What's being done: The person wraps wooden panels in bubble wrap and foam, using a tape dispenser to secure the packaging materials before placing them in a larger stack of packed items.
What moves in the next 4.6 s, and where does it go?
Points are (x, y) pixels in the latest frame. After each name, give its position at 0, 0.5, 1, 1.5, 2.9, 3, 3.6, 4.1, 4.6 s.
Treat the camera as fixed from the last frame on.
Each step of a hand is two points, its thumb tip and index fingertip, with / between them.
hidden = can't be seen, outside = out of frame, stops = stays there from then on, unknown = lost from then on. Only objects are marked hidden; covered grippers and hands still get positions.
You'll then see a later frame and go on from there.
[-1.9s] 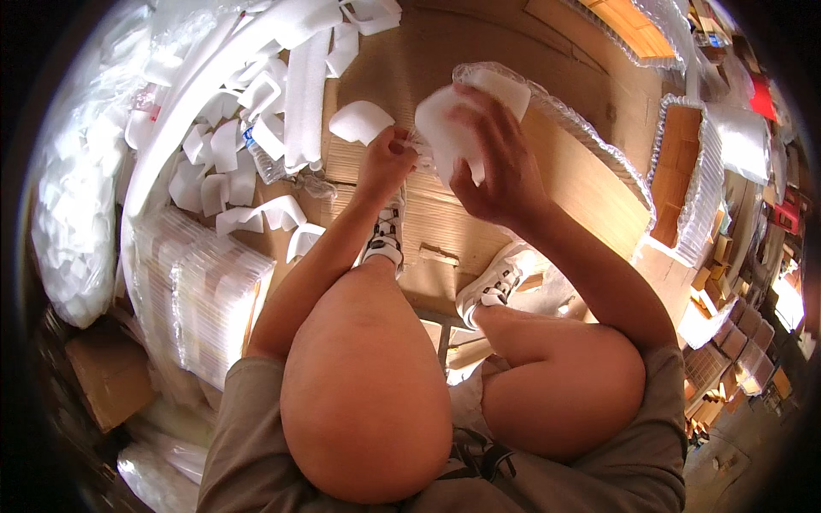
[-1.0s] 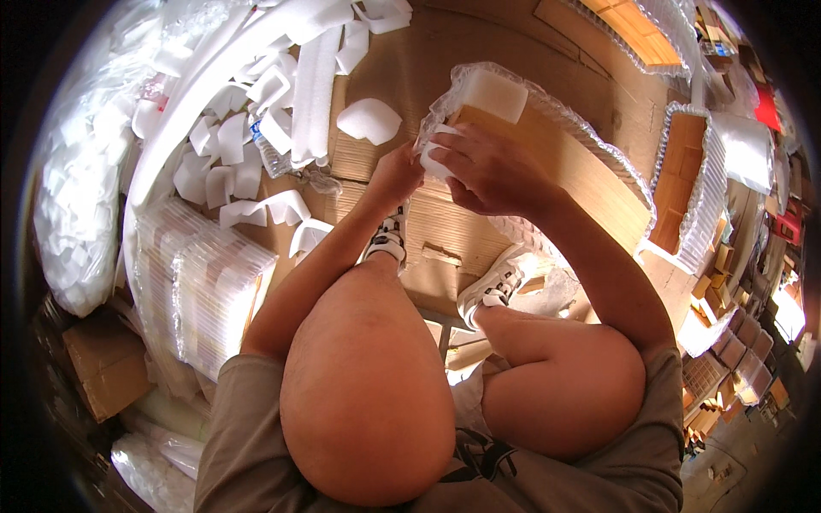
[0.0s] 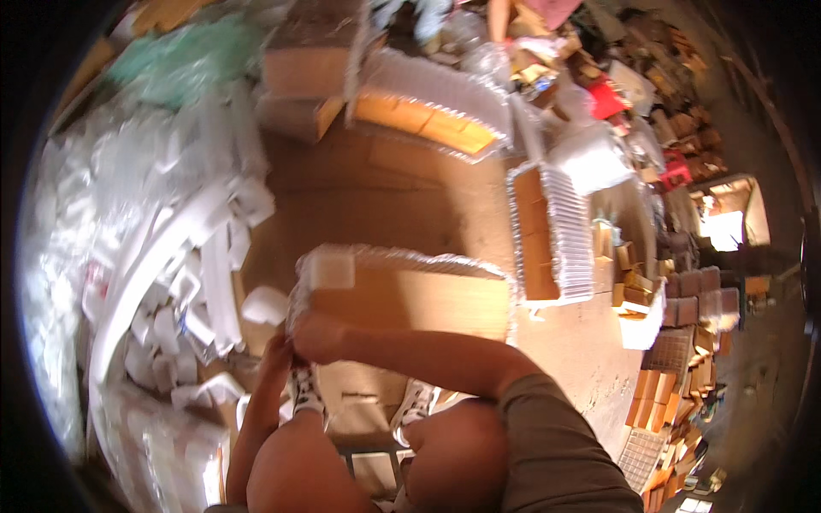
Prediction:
white foam corner protector: hidden hidden hidden hidden (332, 350) (331, 346) (322, 343) (308, 345) (311, 347)
left hand: (293, 337)/(301, 340) (299, 346)/(303, 339) (301, 365)/(300, 376) (304, 361)/(303, 377) (317, 367)/(332, 332) (317, 367)/(331, 330) (307, 365)/(295, 352) (293, 369)/(282, 351) (296, 365)/(283, 345)
right hand: (310, 352)/(316, 348) (317, 358)/(305, 349) (311, 364)/(308, 353) (320, 357)/(308, 342) (349, 376)/(352, 361) (351, 371)/(353, 357) (335, 366)/(317, 354) (320, 365)/(297, 352) (320, 365)/(300, 341)

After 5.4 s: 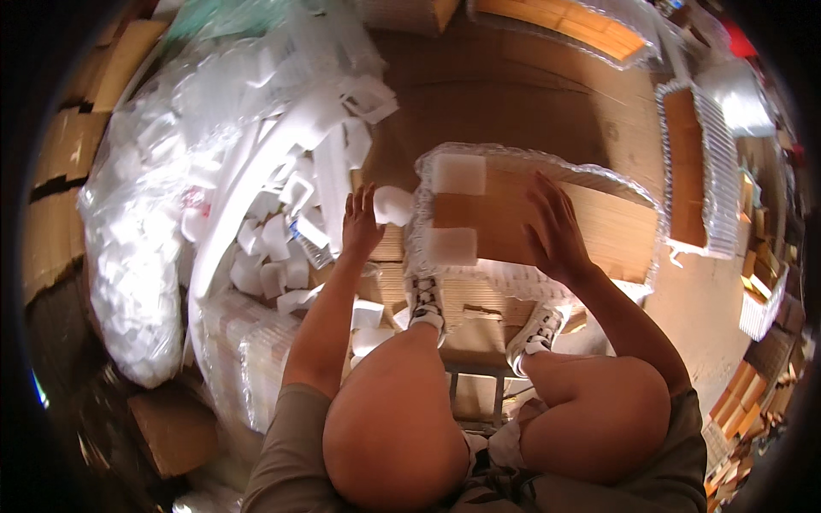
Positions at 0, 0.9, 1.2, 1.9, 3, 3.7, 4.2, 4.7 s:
white foam corner protector: (393, 205) (644, 252) (648, 276) (643, 290) (634, 299) hidden hidden (630, 286)
left hand: (381, 224)/(372, 187) (617, 260)/(649, 228) (629, 285)/(660, 270) (634, 288)/(653, 286) (626, 305)/(648, 286) (575, 300)/(598, 281) (313, 191)/(317, 184) (342, 110)/(342, 107)
right hand: (528, 227)/(527, 191) (642, 280)/(660, 277) (627, 294)/(632, 293) (633, 301)/(635, 301) (628, 306)/(624, 308) (611, 271)/(623, 255) (617, 271)/(643, 250) (643, 280)/(657, 261)

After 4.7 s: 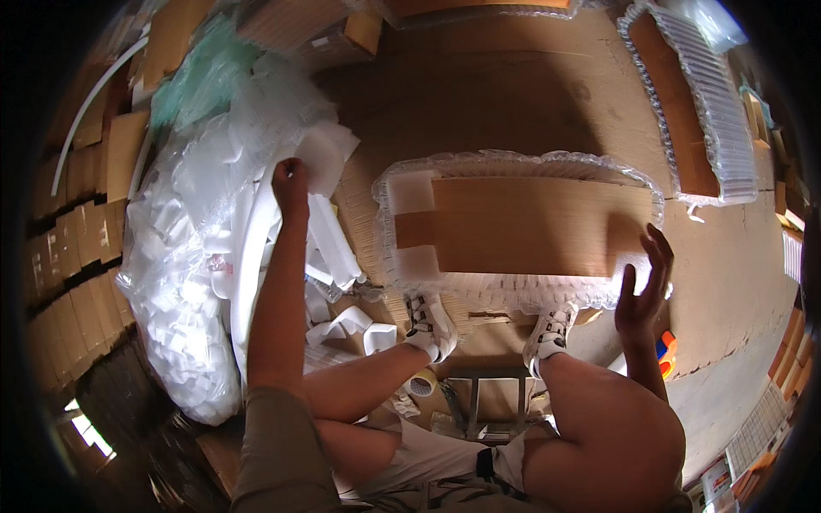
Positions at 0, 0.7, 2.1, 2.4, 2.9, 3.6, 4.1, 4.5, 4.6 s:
white foam corner protector: (325, 156) (633, 228) (643, 178) (652, 192) (652, 199) (633, 198) (646, 193) stops
left hand: (302, 166)/(303, 161) (596, 230)/(626, 187) (605, 166)/(630, 141) (614, 174)/(640, 159) (634, 209)/(635, 176) (634, 182)/(615, 169) (594, 194)/(599, 170) (460, 290)/(480, 274) (404, 282)/(423, 267)
right hand: (631, 263)/(643, 236) (657, 223)/(648, 208) (652, 175)/(648, 171) (654, 176)/(648, 173) (658, 184)/(657, 179) (647, 187)/(655, 168) (657, 304)/(663, 295) (650, 317)/(651, 310) (650, 312)/(650, 304)

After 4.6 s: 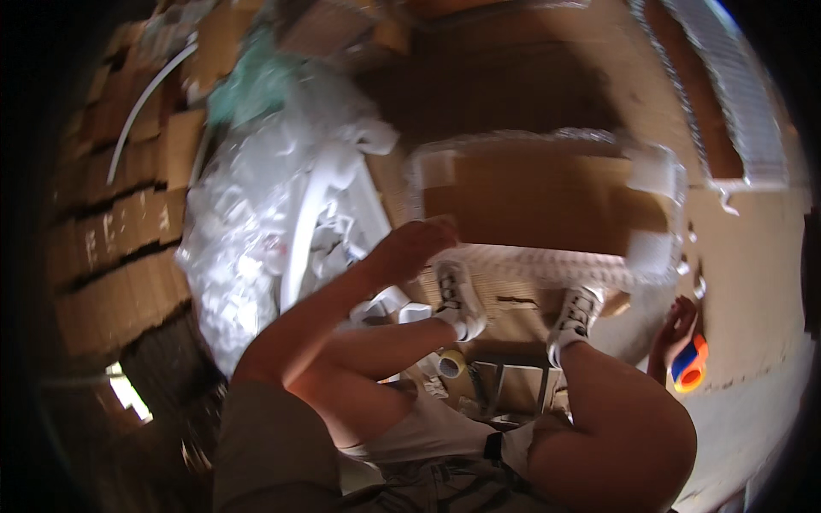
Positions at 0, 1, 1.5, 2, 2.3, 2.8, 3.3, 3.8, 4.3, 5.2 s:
long white foam strip: (305, 224) (316, 224) (362, 197) (369, 196) (362, 199) (334, 284) (217, 347) (265, 361) (224, 362) (300, 320)
short white foam strip: hidden hidden hidden hidden hidden hidden hidden hidden (686, 224) (530, 148)
left hand: (427, 257)/(444, 244) (316, 233)/(315, 220) (436, 187)/(448, 169) (452, 186)/(458, 166) (453, 182)/(457, 172) (427, 250)/(432, 240) (364, 279)/(344, 249) (391, 263)/(395, 250) (366, 302)/(356, 271) (431, 168)/(437, 149)
right hand: (678, 309)/(679, 300) (669, 250)/(669, 241) (523, 203)/(515, 158) (481, 175)/(480, 165) (476, 177)/(476, 172) (455, 248)/(454, 238) (362, 263)/(352, 247) (415, 257)/(415, 238) (539, 229)/(523, 175) (481, 189)/(453, 144)

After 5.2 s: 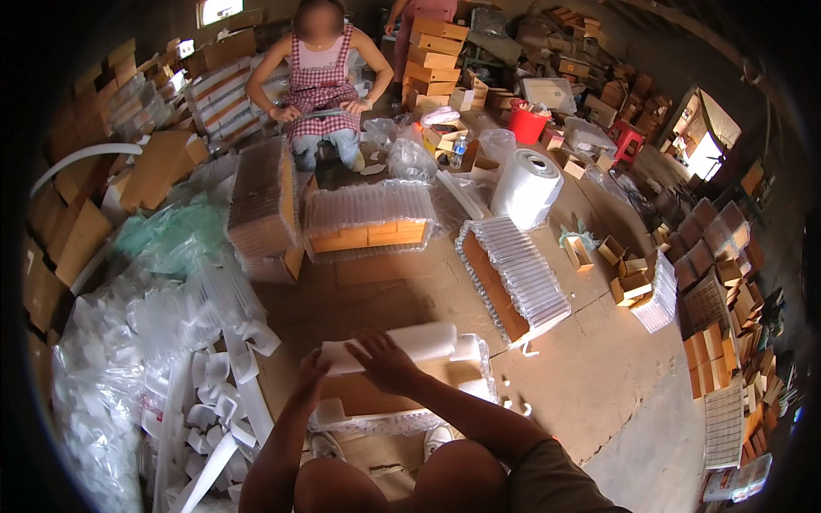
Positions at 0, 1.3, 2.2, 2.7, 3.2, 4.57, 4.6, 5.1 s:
short white foam strip: (391, 348) (384, 363) (406, 358) (387, 361) (396, 360) (392, 359) (393, 359) (404, 357)
left hand: (328, 361)/(330, 350) (358, 377)/(363, 354) (376, 382)/(375, 353) (345, 376)/(344, 353) (352, 372)/(351, 354) (338, 368)/(333, 363) (341, 368)/(335, 365) (345, 366)/(338, 366)
right hand: (362, 374)/(350, 344) (402, 374)/(398, 349) (441, 358)/(449, 332) (436, 365)/(430, 340) (441, 353)/(440, 339) (365, 375)/(357, 351) (363, 376)/(354, 352) (364, 371)/(357, 358)

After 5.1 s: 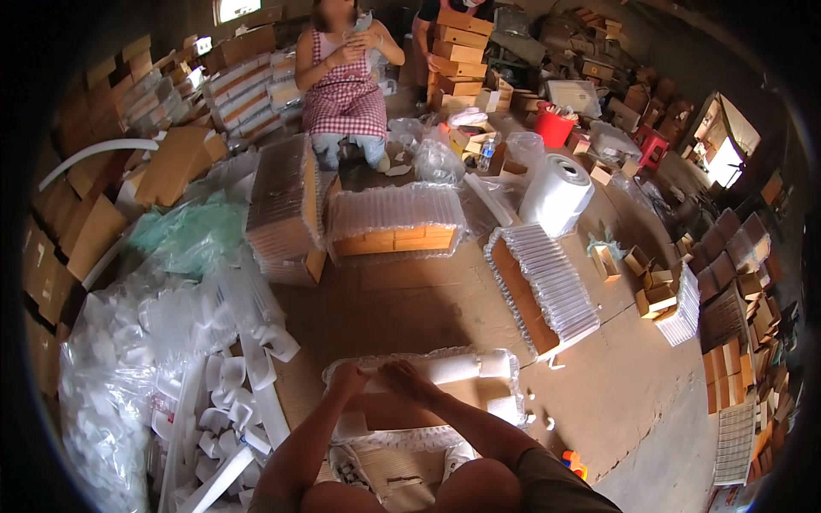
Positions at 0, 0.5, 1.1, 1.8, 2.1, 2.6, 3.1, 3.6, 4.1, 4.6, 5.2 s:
long white foam strip: (218, 484) (218, 484) (218, 484) (218, 484) (206, 496) (305, 448) (322, 446) (326, 453) (320, 452) (303, 467) (232, 512)
left hand: (368, 377)/(360, 377) (362, 379)/(360, 385) (365, 388)/(365, 386) (270, 499)/(259, 488) (226, 499)/(207, 481) (337, 439)/(329, 421) (356, 445)/(365, 424) (363, 439)/(363, 422) (361, 441)/(360, 426) (358, 447)/(358, 434) (300, 492)/(292, 481)
right hand: (388, 384)/(381, 370) (383, 390)/(373, 370) (384, 392)/(373, 369) (399, 383)/(386, 370) (394, 399)/(381, 386) (359, 440)/(340, 421) (409, 441)/(404, 417) (377, 434)/(376, 424) (375, 433)/(376, 427) (375, 440)/(375, 435) (418, 456)/(415, 447)

